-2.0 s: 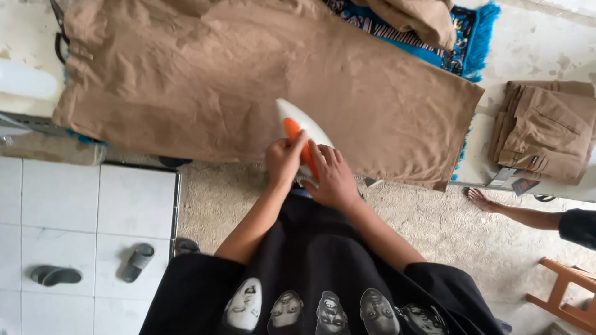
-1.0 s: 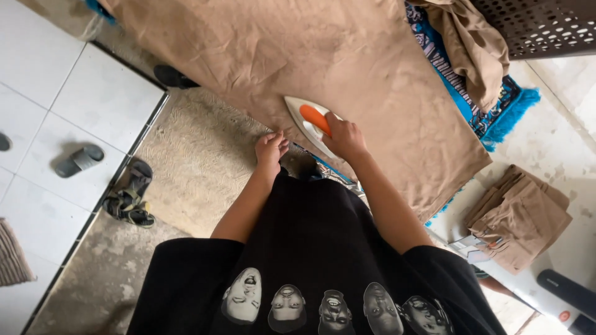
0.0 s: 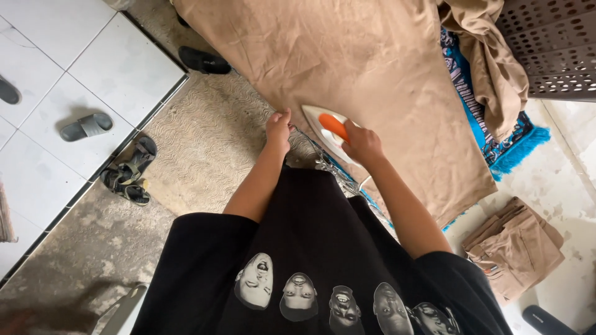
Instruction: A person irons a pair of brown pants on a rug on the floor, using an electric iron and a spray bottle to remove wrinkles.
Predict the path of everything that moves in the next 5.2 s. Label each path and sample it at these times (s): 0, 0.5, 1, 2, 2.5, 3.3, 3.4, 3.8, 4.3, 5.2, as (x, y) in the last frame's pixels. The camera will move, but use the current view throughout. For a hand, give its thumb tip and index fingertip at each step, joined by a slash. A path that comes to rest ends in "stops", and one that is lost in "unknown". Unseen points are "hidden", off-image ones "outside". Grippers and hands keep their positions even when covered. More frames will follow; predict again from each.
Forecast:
white and orange electric iron: (332, 131) (313, 117) (331, 125) (349, 113) (346, 144) (348, 109) (370, 99) (341, 142) (434, 217) (450, 223)
brown pants: (345, 70) (341, 65) (339, 58) (336, 62) (329, 63) (324, 59) (323, 60) (321, 59) (320, 66) (347, 74)
left hand: (288, 108)/(288, 114) (279, 103)/(280, 111) (277, 102)/(279, 109) (298, 126)/(293, 125) (296, 124)/(292, 124) (296, 126)/(292, 125) (297, 126)/(291, 125) (294, 126)/(291, 125) (310, 124)/(304, 132) (397, 192)/(414, 175)
right hand: (345, 144)/(348, 133) (328, 132)/(331, 121) (345, 134)/(349, 126) (356, 126)/(364, 119) (357, 157)/(362, 148) (360, 121)/(366, 109) (375, 108)/(383, 99) (351, 155)/(357, 146) (435, 224)/(445, 223) (452, 224)/(452, 232)

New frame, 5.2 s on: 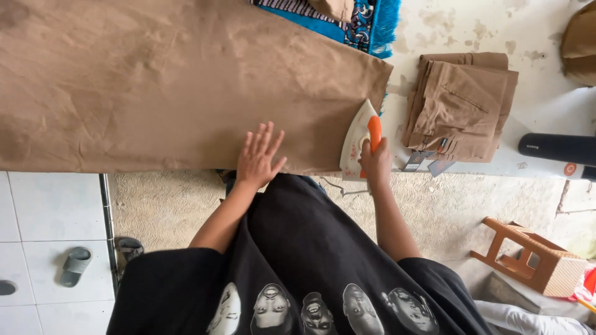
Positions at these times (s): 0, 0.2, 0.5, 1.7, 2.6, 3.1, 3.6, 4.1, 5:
white and orange electric iron: (363, 140) (373, 112) (363, 148) (345, 133) (358, 145) (379, 164) (406, 167) (371, 140) (322, 121)
brown pants: (158, 88) (158, 88) (158, 88) (158, 88) (158, 88) (158, 88) (179, 87) (173, 84) (154, 84)
left hand: (286, 156)/(284, 131) (292, 161)/(294, 135) (292, 164)/(293, 137) (279, 141)/(271, 112) (280, 142)/(269, 112) (293, 149)/(290, 124) (336, 179)/(341, 177) (322, 176)/(329, 168) (265, 134)/(256, 109)
right hand: (365, 141)/(371, 147) (375, 109)/(381, 114) (367, 152)/(373, 158) (347, 150)/(356, 136) (360, 157)/(368, 151) (381, 174)/(387, 172) (410, 182)/(411, 177) (373, 149)/(378, 147) (331, 133)/(335, 118)

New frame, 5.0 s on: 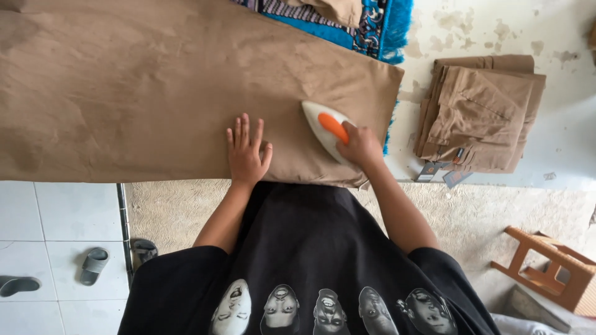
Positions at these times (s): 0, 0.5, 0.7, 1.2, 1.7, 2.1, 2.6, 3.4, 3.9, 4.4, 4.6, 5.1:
white and orange electric iron: (329, 130) (324, 154) (324, 131) (321, 127) (309, 86) (316, 144) (293, 92) (244, 87) (289, 132) (258, 98) (308, 134) (258, 159)
brown pants: (168, 93) (168, 93) (168, 93) (168, 93) (168, 93) (168, 93) (168, 93) (168, 93) (140, 106) (93, 138) stops
left hand: (270, 145)/(260, 120) (270, 147)/(252, 116) (270, 147)/(250, 116) (268, 146)/(244, 117) (265, 144)/(244, 116) (263, 148)/(240, 119) (247, 148)/(217, 120) (238, 150)/(215, 126) (265, 185)/(258, 196) (323, 202)/(319, 198) (300, 208)/(302, 197) (307, 205)/(323, 189)
right hand: (338, 143)/(343, 128) (337, 170)/(336, 153) (336, 146)/(338, 130) (330, 143)/(335, 124) (313, 95)/(318, 81) (319, 158)/(329, 142) (293, 99)/(304, 79) (242, 100)/(252, 83) (294, 143)/(301, 131) (261, 107)/(267, 88) (313, 146)/(320, 126) (271, 174)/(270, 158)

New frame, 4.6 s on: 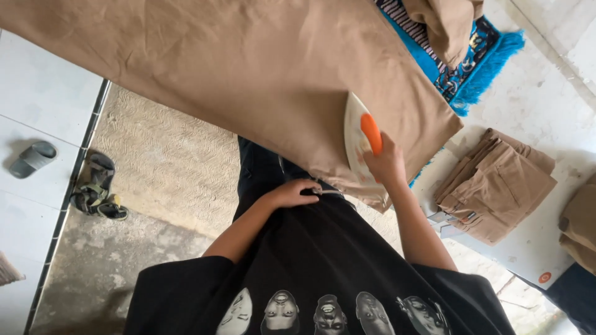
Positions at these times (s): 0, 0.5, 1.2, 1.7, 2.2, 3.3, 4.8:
white and orange electric iron: (363, 138) (302, 139) (344, 160) (312, 102) (382, 154) (359, 91) (400, 79)
left hand: (319, 202)/(321, 191) (315, 199)/(335, 190) (345, 211)/(353, 210) (314, 181)/(304, 175) (257, 180)/(257, 176) (287, 114)/(278, 103) (331, 16)/(334, 13)
right hand: (365, 153)/(376, 136) (309, 159)/(312, 142) (349, 178)/(355, 164) (317, 118)/(328, 100) (383, 164)/(397, 151) (372, 104)/(372, 91) (409, 91)/(413, 86)

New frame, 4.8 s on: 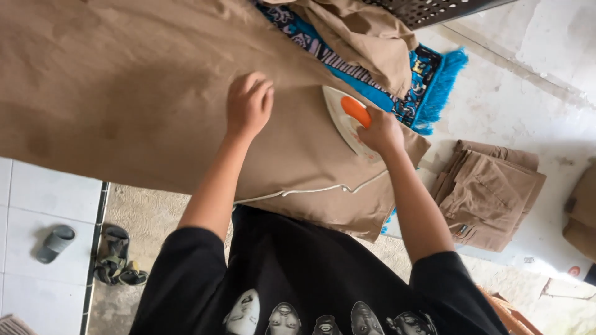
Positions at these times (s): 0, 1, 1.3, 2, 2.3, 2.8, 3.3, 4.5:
white and orange electric iron: (352, 119) (347, 126) (351, 123) (362, 128) (342, 99) (341, 98) (404, 155) (345, 200)
brown pants: (172, 98) (178, 90) (180, 87) (184, 97) stops
left hand: (268, 88)/(271, 84) (331, 73)/(326, 73) (335, 64)/(332, 64) (304, 74)/(303, 45) (295, 64)/(292, 35) (297, 67)/(294, 34) (299, 65)/(295, 34) (262, 200)/(240, 182)
right hand: (363, 129)/(366, 123) (360, 139)/(359, 135) (362, 138)/(363, 135) (371, 144)/(374, 140) (353, 112)/(354, 105) (352, 111)/(355, 106) (412, 166)/(412, 161) (353, 212)/(355, 198)

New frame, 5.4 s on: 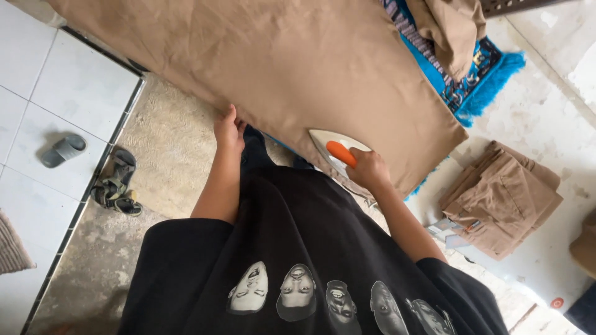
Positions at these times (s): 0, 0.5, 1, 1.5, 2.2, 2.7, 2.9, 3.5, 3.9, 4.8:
white and orange electric iron: (340, 155) (282, 103) (198, 41) (219, 63) (227, 49) (309, 24) (318, 26) (332, 71) (309, 63) (219, 20)
brown pants: (270, 56) (258, 37) (249, 25) (244, 26) (229, 21) (225, 23) (228, 24) outside stops
left hand: (231, 101)/(230, 107) (145, 42)/(146, 51) (115, 27)/(120, 38) (106, 25)/(113, 36) (100, 24)/(108, 37) (106, 28)/(112, 44) (108, 29)/(110, 43) (205, 49)/(199, 18) (208, 51)/(192, 17) (159, 32)/outside
right hand: (349, 168)/(350, 156) (290, 116)/(294, 102) (206, 54)/(212, 39) (226, 74)/(234, 63) (236, 63)/(241, 51) (312, 30)/(323, 22) (320, 34)/(327, 26) (333, 77)/(344, 69) (307, 70)/(322, 64) (215, 22)/(221, 22)

